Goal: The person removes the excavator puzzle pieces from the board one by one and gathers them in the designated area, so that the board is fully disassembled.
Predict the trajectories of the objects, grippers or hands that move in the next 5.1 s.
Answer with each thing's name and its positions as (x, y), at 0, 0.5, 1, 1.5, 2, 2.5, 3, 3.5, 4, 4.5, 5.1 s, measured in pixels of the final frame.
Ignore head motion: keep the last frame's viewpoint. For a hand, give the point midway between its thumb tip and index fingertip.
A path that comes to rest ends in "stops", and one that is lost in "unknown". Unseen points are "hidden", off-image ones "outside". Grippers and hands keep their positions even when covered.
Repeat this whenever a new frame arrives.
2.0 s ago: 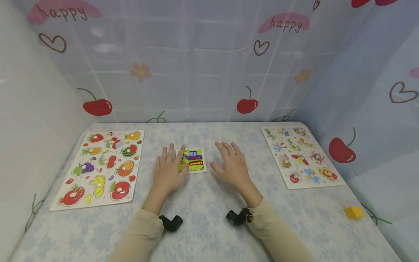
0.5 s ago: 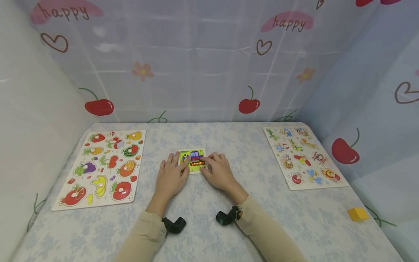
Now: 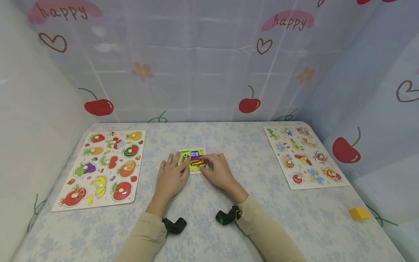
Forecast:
green jigsaw corner piece with red track: (200, 167) (201, 166) (219, 162) (249, 163) (258, 165) stops
right hand: (202, 163) (203, 162) (220, 158) (249, 160) (259, 163) (259, 163) (258, 163) (258, 164) (256, 161) (245, 156) (223, 155)

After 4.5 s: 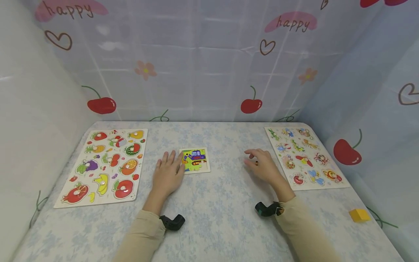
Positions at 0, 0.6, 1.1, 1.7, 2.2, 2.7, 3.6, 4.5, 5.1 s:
green jigsaw edge piece with dark track: (195, 168) (195, 168) (195, 168) (195, 168) (195, 168) (193, 167) (207, 164) (237, 163) (237, 163)
right hand: (247, 156) (224, 155) (208, 158) (199, 163) (196, 166) (197, 166) (212, 162) (241, 162) (240, 162)

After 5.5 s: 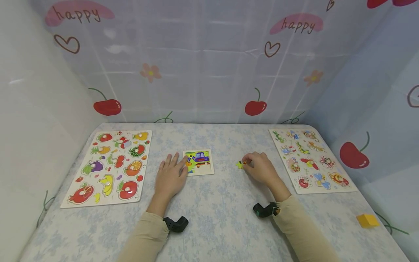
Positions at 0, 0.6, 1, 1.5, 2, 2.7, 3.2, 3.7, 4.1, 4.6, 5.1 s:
green jigsaw corner piece with blue and orange patches: (190, 170) (190, 170) (190, 170) (190, 170) (190, 170) (189, 169) (189, 168) (190, 168) (190, 167) (202, 163) (223, 163)
right hand: (244, 165) (236, 161) (224, 160) (205, 163) (194, 166) (192, 166) (192, 167) (191, 167) (191, 167) (205, 162) (225, 162)

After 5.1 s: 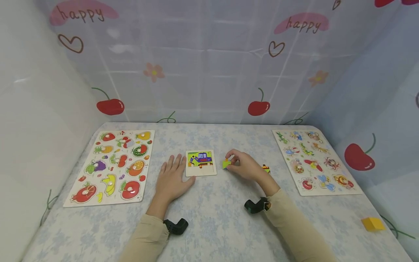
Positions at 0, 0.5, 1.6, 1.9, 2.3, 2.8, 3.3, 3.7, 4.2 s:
right hand: (228, 163) (229, 164) (229, 162) (228, 160) (227, 160) (225, 160) (224, 159) (220, 158) (213, 156)

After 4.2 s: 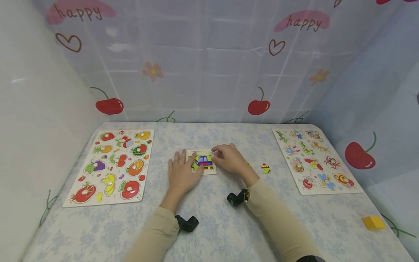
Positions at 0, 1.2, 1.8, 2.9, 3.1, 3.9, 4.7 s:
green jigsaw corner piece with blue cab window: (209, 158) (209, 158) (208, 156) (217, 153) (224, 151) (259, 141) (259, 142)
right hand: (213, 155) (210, 158) (210, 157) (219, 151) (227, 149) (262, 139) (262, 141)

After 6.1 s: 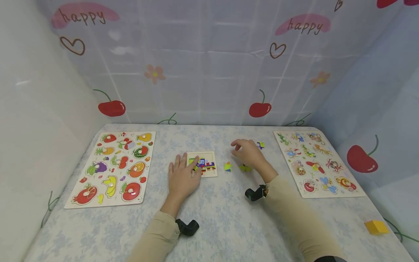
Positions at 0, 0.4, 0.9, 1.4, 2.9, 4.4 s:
jigsaw edge piece with purple and red stripes: (210, 166) (210, 166) (210, 165) (211, 165) (254, 156) (262, 157)
right hand: (233, 150) (220, 158) (213, 165) (212, 166) (257, 154) (265, 157)

